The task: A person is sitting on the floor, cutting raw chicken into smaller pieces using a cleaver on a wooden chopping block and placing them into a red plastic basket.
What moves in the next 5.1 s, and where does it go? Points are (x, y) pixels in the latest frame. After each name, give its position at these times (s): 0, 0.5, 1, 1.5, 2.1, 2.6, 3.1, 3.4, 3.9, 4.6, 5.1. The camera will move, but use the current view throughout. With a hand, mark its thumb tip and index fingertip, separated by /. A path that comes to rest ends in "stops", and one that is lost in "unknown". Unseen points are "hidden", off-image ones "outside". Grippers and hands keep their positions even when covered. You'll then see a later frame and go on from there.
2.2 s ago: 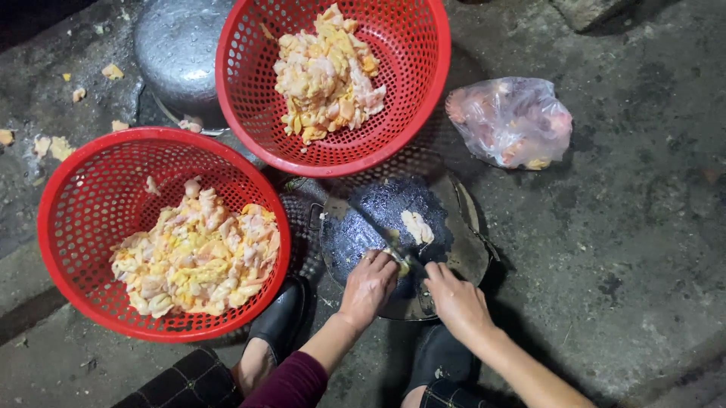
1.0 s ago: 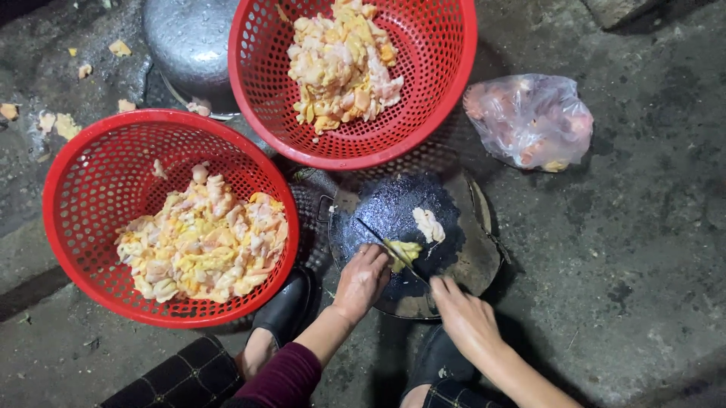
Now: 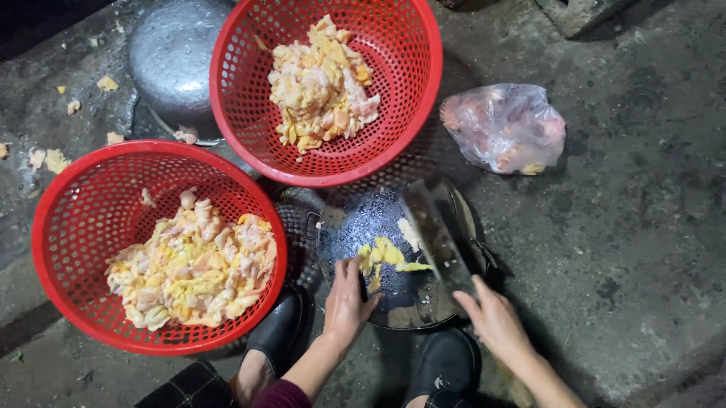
steel cleaver: (439, 244) (436, 276) (455, 256) (459, 264) (460, 262) (448, 264) (448, 270) (447, 269) (446, 270) (424, 276) (416, 284)
pale chicken piece: hidden hidden hidden hidden (206, 214) (307, 246) (392, 241) (388, 238) (392, 244) (383, 249) (389, 241)
left hand: (376, 299)/(361, 255) (409, 273)/(383, 233) (381, 265)/(388, 222) (247, 252)/(235, 236) (209, 215)/(201, 209) (296, 247)/(314, 221) (387, 256)/(376, 240) (379, 255)/(377, 242) (386, 255)/(379, 243) (380, 266)/(375, 261) (374, 265)/(373, 263)
right hand: (460, 297)/(464, 291) (448, 321)/(451, 301) (465, 315)/(467, 309) (464, 312)/(465, 304) (466, 309)/(469, 297) (454, 311)/(455, 306) (452, 317)/(452, 309) (453, 315)/(453, 308) (451, 316)/(453, 310) (446, 332)/(449, 325) (448, 336)/(455, 328)

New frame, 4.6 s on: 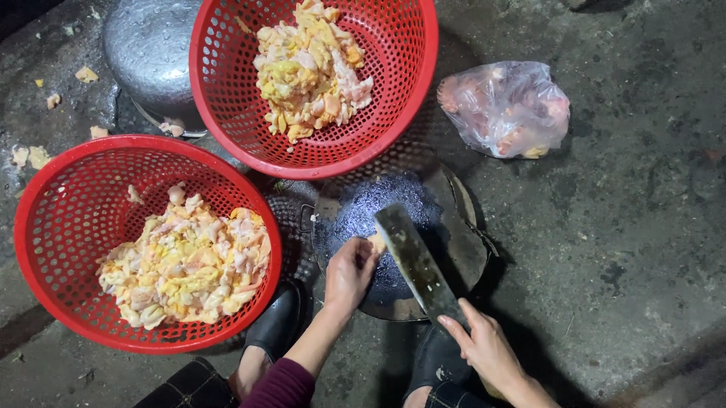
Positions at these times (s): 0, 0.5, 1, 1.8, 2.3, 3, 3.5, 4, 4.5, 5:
steel cleaver: (421, 267) (413, 276) (409, 278) (408, 285) (437, 255) (433, 266) (409, 235) (393, 231) (406, 246) (441, 235)
pale chicken piece: (378, 240) (384, 232) (387, 227) (384, 232) (384, 232) (391, 228) stops
left hand: (375, 258)/(369, 254) (368, 258)/(367, 256) (369, 256)/(364, 261) (356, 257)/(350, 254) (110, 206)/(39, 203) (384, 245)/(386, 235) (382, 243)/(384, 233) (379, 250)/(383, 239) (382, 244)/(379, 240) (388, 254)/(366, 216)
right hand: (444, 325)/(447, 318) (446, 329)/(453, 320) (441, 329)/(447, 319) (448, 335)/(458, 325) (467, 311)/(476, 302) (468, 317)/(478, 314) (445, 279)/(454, 274) (430, 264)/(439, 260) (447, 290)/(454, 283) (467, 288)/(475, 276)

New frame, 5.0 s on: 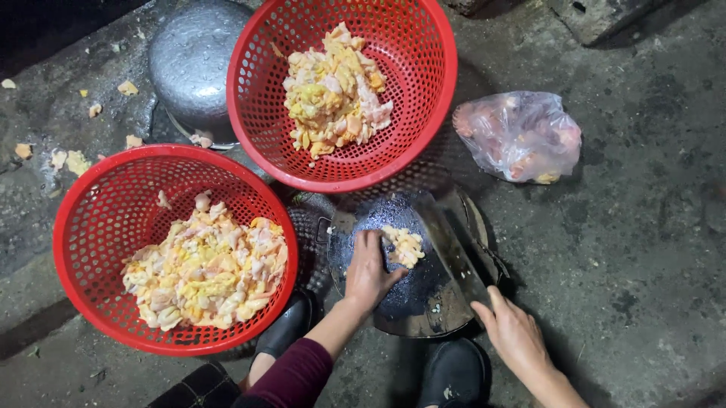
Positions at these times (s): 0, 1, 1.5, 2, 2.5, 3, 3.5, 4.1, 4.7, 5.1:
steel cleaver: (454, 256) (469, 283) (468, 278) (466, 274) (465, 275) (464, 278) (463, 276) (454, 279) (460, 288) (466, 273)
long strip of chicken skin: hidden hidden hidden hidden hidden hidden (247, 253) (255, 232) (387, 266) (384, 268)
left hand: (402, 272)/(382, 233) (279, 214)/(269, 197) (226, 275)/(217, 267) (243, 262)/(229, 261) (263, 263)/(259, 246) (278, 253)/(273, 246) (231, 252)/(235, 249) (251, 236)/(246, 222) (355, 274)/(350, 272) (355, 285)/(347, 275)
right hand: (479, 310)/(487, 299) (476, 334)/(477, 325) (471, 327)/(475, 317) (471, 322)/(477, 316) (471, 324)/(477, 315) (470, 325)/(475, 319) (469, 322)/(474, 314) (463, 329)/(464, 323) (464, 336)/(474, 326) (474, 329)/(481, 332)

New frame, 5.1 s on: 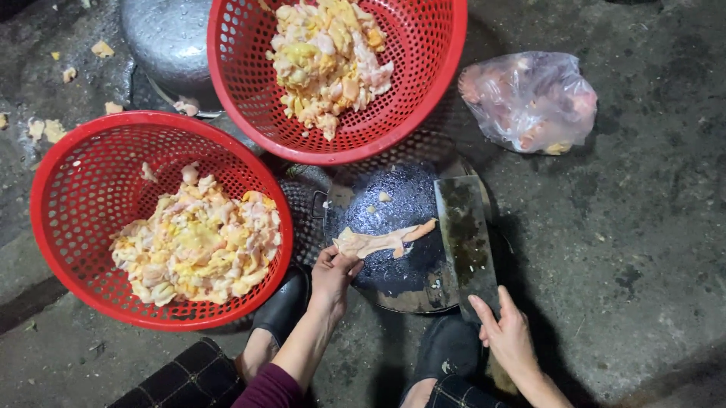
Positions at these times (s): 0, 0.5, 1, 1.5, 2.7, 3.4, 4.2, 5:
steel cleaver: (467, 247) (463, 251) (472, 255) (475, 255) (481, 240) (470, 254) (454, 257) (425, 284)
long strip of chicken skin: (382, 240) (379, 245) (412, 271) (409, 261) (47, 128) stops
small yellowish chicken piece: hidden hidden hidden hidden (183, 242) (382, 245) (382, 250) (376, 262)
left hand: (351, 259)/(343, 248) (346, 262)/(339, 259) (402, 319)/(413, 314) (386, 288)/(391, 278) (191, 239)/(196, 240) (372, 260)/(368, 237) (360, 265)/(357, 259) (363, 270)/(370, 267)
right hand: (474, 304)/(481, 306) (489, 305)/(493, 302) (491, 309)/(497, 306) (492, 305)/(498, 300) (493, 288)/(498, 282) (484, 306)/(490, 298) (485, 310)/(499, 309) (463, 340)/(467, 332)

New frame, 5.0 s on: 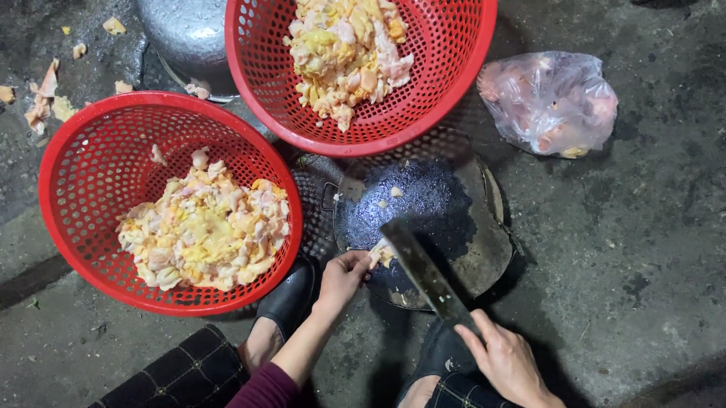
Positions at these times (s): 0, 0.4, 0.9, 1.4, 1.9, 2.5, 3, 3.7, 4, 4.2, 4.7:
steel cleaver: (429, 279) (407, 278) (423, 287) (385, 262) (461, 237) (449, 256) (454, 257) (433, 257) (428, 238) (431, 262) (440, 224)
small yellowish chicken piece: (381, 254) (379, 265) (382, 267) (392, 251) (402, 234) (404, 237) (402, 233) (406, 230) (404, 228) (404, 234) (399, 235)
left hand: (366, 261)/(373, 259) (374, 278)/(374, 280) (362, 279)/(363, 276) (373, 308)/(373, 307) (76, 201)/(68, 199) (398, 250)/(400, 247) (406, 256)/(401, 243) (404, 245)/(403, 238) (395, 246)/(393, 237) (397, 246)/(395, 242) (394, 245)/(371, 193)
right hand: (464, 335)/(469, 328) (447, 326)/(454, 318) (469, 334)/(478, 332) (426, 299)/(433, 293) (487, 295)/(496, 292) (493, 311)/(501, 309) (490, 313)/(497, 308) (471, 309)/(477, 300) (468, 288)/(478, 283) (469, 311)/(479, 305) (466, 274)/(475, 265)

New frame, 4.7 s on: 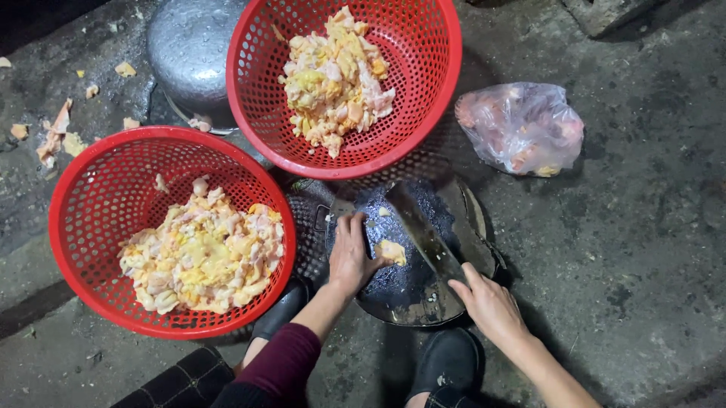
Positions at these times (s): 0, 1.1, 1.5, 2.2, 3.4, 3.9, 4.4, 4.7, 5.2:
steel cleaver: (428, 239) (460, 254) (448, 267) (453, 265) hidden hidden (578, 143) (590, 189) (473, 257)
small yellowish chicken piece: (390, 252) (355, 143) hidden hidden hidden hidden hidden hidden hidden
pale chicken chunk: hidden hidden hidden hidden (164, 242) (142, 248) (153, 209) (215, 225) (403, 249)
left hand: (386, 262)/(361, 212) (358, 164)/(338, 118) (330, 209)/(326, 195) (329, 183)/(324, 169) (190, 266)/(183, 249) (175, 260)/(162, 257) (157, 236)/(156, 198) (202, 239)/(210, 216) (396, 262)/(388, 238)
right hand: (455, 287)/(464, 277) (469, 307)/(479, 294) (462, 311)/(481, 301) (466, 313)/(468, 303) unknown

